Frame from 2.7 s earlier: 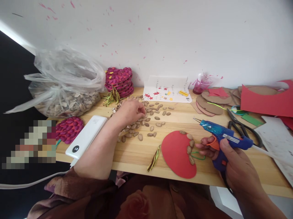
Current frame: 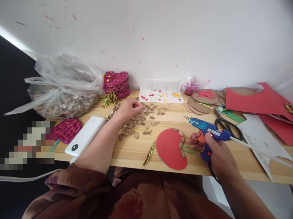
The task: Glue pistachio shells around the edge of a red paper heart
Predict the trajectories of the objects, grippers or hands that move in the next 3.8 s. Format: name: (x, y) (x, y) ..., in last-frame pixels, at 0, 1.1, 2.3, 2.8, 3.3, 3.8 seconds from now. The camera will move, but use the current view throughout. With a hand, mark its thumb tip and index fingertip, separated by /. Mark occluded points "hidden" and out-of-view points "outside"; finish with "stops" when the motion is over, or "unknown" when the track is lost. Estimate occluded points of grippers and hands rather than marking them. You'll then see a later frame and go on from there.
left hand: (143, 108)/(141, 109) (93, 169)/(98, 162) (146, 109)/(149, 110) (147, 106)/(149, 107) (135, 101)/(140, 101) (133, 111)/(137, 111)

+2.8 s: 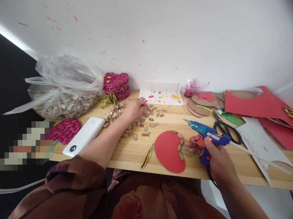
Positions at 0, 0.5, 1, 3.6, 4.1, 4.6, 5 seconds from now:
left hand: (146, 108)/(148, 108) (135, 102)/(139, 103) (132, 112)/(136, 112) (121, 109)/(122, 110) (122, 113)/(124, 113) (121, 110)/(124, 110) (122, 110)/(125, 110)

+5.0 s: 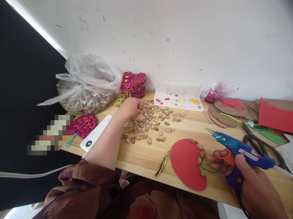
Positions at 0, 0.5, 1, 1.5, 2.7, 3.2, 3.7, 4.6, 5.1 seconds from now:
left hand: (137, 111)/(140, 111) (137, 110)/(141, 111) (138, 109)/(142, 110) (139, 112)/(143, 114) (138, 114)/(142, 114) (136, 118)/(140, 117) (145, 103)/(147, 104) (137, 121)/(138, 121) (136, 120)/(140, 120)

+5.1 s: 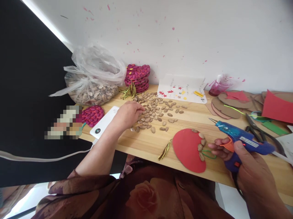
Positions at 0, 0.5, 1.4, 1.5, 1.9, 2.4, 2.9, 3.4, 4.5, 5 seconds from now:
blue hot glue gun: (242, 138) (240, 138) (240, 138) (240, 137) (239, 137) (240, 138) (239, 138) (239, 138) (244, 141) (253, 149)
pistachio shell: hidden hidden hidden hidden hidden hidden hidden hidden (191, 132) (204, 125)
left hand: (140, 110)/(144, 111) (136, 114)/(140, 114) (143, 125)/(144, 127) (142, 124)/(144, 126) (138, 122)/(140, 123) (131, 122)/(137, 123) (136, 129)/(135, 129) (138, 130)/(138, 131) (190, 132)/(186, 131) (208, 127)/(199, 127)
right hand: (232, 141)/(223, 142) (231, 141)/(223, 141) (230, 141)/(223, 142) (231, 141)/(223, 142) (232, 141)/(223, 142) (231, 141)/(222, 142) (229, 141)/(222, 143) (230, 141)/(223, 143) (241, 147)/(224, 146) (249, 156)/(229, 153)

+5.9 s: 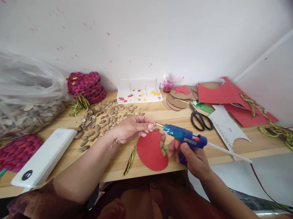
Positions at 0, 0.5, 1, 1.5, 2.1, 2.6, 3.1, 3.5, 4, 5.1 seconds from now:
right hand: (182, 142)/(173, 148) (181, 142)/(172, 149) (181, 143)/(173, 151) (181, 143)/(172, 151) (181, 142)/(172, 151) (180, 142)/(172, 151) (180, 143)/(173, 149) (178, 147)/(170, 153) stops

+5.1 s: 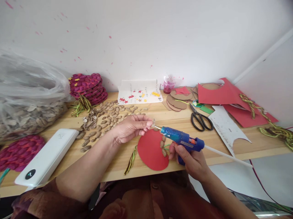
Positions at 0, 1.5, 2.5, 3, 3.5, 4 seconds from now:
blue hot glue gun: (181, 139) (182, 130) stops
pistachio shell: (153, 123) hidden (150, 130) (151, 130) hidden hidden
left hand: (154, 125)/(151, 123) (147, 129)/(147, 132) (145, 125)/(148, 128) (148, 130)/(150, 132) stops
right hand: (177, 145)/(171, 153) (175, 134)/(168, 133) stops

